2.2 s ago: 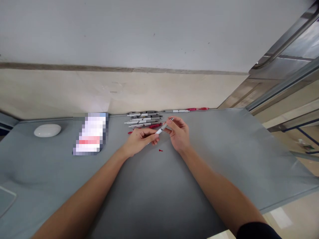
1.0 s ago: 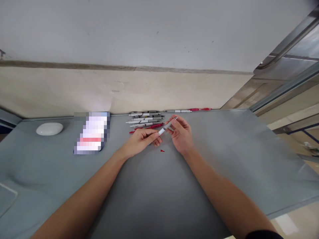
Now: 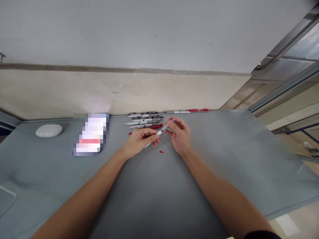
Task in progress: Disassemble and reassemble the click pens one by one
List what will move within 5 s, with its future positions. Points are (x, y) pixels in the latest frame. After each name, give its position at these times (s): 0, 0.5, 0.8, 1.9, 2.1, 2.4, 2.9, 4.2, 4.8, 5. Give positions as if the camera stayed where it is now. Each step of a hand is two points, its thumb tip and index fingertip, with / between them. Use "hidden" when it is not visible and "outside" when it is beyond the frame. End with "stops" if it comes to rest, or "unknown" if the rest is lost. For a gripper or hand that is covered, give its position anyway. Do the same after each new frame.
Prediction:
gray pen grip section: (167, 125) (167, 126) (166, 126) (166, 124) (167, 123) (169, 121) (180, 112) hidden hidden hidden
dark ink refill: hidden hidden hidden hidden hidden (160, 130) (159, 126) (157, 124) (162, 128) (163, 129)
left hand: (160, 137)/(161, 139) (162, 140)/(160, 141) (161, 137)/(161, 143) (159, 136)/(161, 142) (158, 134)/(163, 131) (158, 135)/(161, 132) (155, 133)/(158, 130) (155, 131)/(157, 126) (158, 136)/(161, 129) (159, 136)/(161, 130)
right hand: (169, 122)/(170, 120) (169, 122)/(171, 121) (169, 123)/(170, 120) (169, 121)/(170, 116) (172, 120)/(173, 116) (173, 118)/(175, 115) (183, 109)/(183, 106) (166, 121)/(164, 118) (170, 124)/(172, 121) (170, 125)/(171, 124)

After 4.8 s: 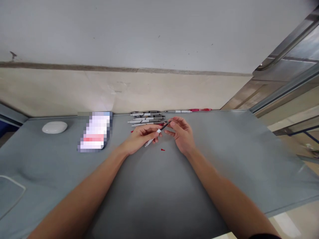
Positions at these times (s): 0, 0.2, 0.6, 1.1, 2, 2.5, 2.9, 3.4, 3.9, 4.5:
white pen barrel: (153, 138) (153, 139) (154, 137) (153, 135) (151, 129) (151, 129) (151, 129) (153, 130) stops
dark ink refill: (164, 126) (165, 127) (164, 128) (177, 122) (176, 128) (176, 128) stops
left hand: (160, 134)/(162, 128) (161, 134)/(163, 129) (161, 134)/(163, 131) (158, 129)/(161, 128) (150, 126)/(152, 119) (150, 125)/(151, 118) (150, 125)/(152, 119) (152, 126)/(153, 120) (154, 126)/(153, 121) (153, 126)/(156, 122)
right hand: (172, 123)/(173, 120) (171, 123)/(173, 122) (169, 125)/(172, 123) (187, 116)/(190, 115) (179, 119)/(180, 116) (179, 119)/(179, 116) (179, 119)/(179, 116) (178, 120)/(177, 116) (176, 121)/(174, 117) (175, 121)/(173, 117)

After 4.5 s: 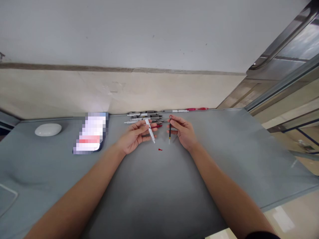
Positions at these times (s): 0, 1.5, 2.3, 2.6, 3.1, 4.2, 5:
dark ink refill: (170, 129) (170, 129) (170, 130) (170, 129) (166, 131) (179, 127) (175, 128)
left hand: (149, 126)/(152, 122) (151, 129)/(152, 120) (151, 129)/(151, 120) (152, 127)/(152, 117) (155, 130)/(156, 121) (151, 126)/(152, 119) (147, 123)/(147, 117)
right hand: (171, 121)/(170, 117) (173, 120)/(173, 117) (173, 121)/(172, 117) (174, 121)/(173, 118) (171, 123)/(170, 120) (179, 118)/(177, 115) (178, 119)/(177, 116)

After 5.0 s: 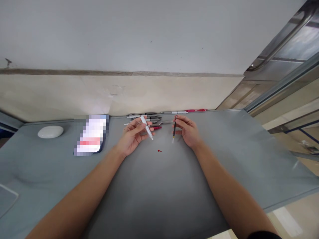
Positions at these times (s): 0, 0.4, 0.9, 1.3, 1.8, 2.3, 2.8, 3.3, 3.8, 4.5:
white pen barrel: (147, 127) (145, 126) (147, 127) (148, 129) (150, 134) (150, 136) (152, 133) (153, 131) (148, 133) (148, 133)
dark ink refill: (174, 129) (173, 127) (169, 129) (166, 129) (165, 117) (164, 116) (159, 123) (159, 124) (154, 119) (151, 118)
left hand: (146, 124)/(147, 118) (143, 123)/(144, 117) (145, 124)/(146, 118) (149, 127)/(150, 120) (153, 131)/(155, 127) (154, 134)/(158, 131) (156, 134)/(159, 130) (157, 133)/(159, 131) (152, 128)/(155, 124) (150, 128)/(153, 122)
right hand: (177, 120)/(176, 118) (177, 119)/(178, 116) (174, 121)/(174, 119) (171, 122)/(171, 120) (173, 108)/(175, 106) (170, 109)/(172, 108) (163, 119)/(165, 118) (162, 121)/(164, 119) (166, 120)/(164, 118) (169, 121)/(162, 123)

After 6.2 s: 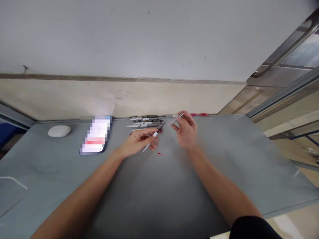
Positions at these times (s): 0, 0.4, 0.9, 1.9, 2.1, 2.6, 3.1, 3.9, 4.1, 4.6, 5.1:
white pen barrel: (151, 141) (149, 142) (150, 142) (155, 138) (155, 138) (153, 144) (156, 141) (153, 146) (158, 141) (154, 146) (158, 139)
gray pen grip section: (176, 119) (175, 120) (175, 120) (165, 127) (165, 128) (167, 130) (167, 130) (169, 133) (167, 132) (169, 133) (167, 131)
left hand: (157, 138)/(160, 132) (157, 140)/(162, 134) (157, 140)/(162, 135) (158, 139)/(161, 139) (158, 139)/(161, 141) (160, 141)/(161, 147) (161, 140)/(160, 146) (163, 141)/(161, 150) (162, 140)/(160, 145) (163, 141)/(163, 151) (160, 139)/(161, 143)
right hand: (177, 118)/(181, 114) (178, 118)/(181, 114) (177, 118)/(181, 114) (167, 125)/(170, 123) (166, 126)/(169, 124) (171, 126)/(172, 125) (170, 125)/(172, 126) (171, 128)/(173, 128) (171, 126)/(174, 127) (174, 128)/(175, 127) (172, 125)/(174, 126)

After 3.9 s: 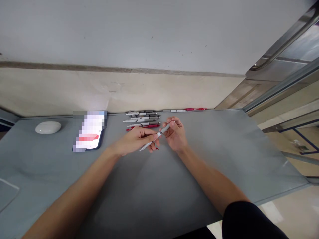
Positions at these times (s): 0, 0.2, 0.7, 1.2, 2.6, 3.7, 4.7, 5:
white pen barrel: (151, 141) (155, 136) (151, 141) (156, 134) (152, 144) (152, 139) stops
left hand: (161, 136)/(159, 146) (160, 135)/(158, 140) (161, 136)/(161, 146) (158, 134)/(158, 138) (162, 138)/(160, 149) (160, 136)/(160, 140) (160, 137)/(160, 146) (161, 137)/(159, 143)

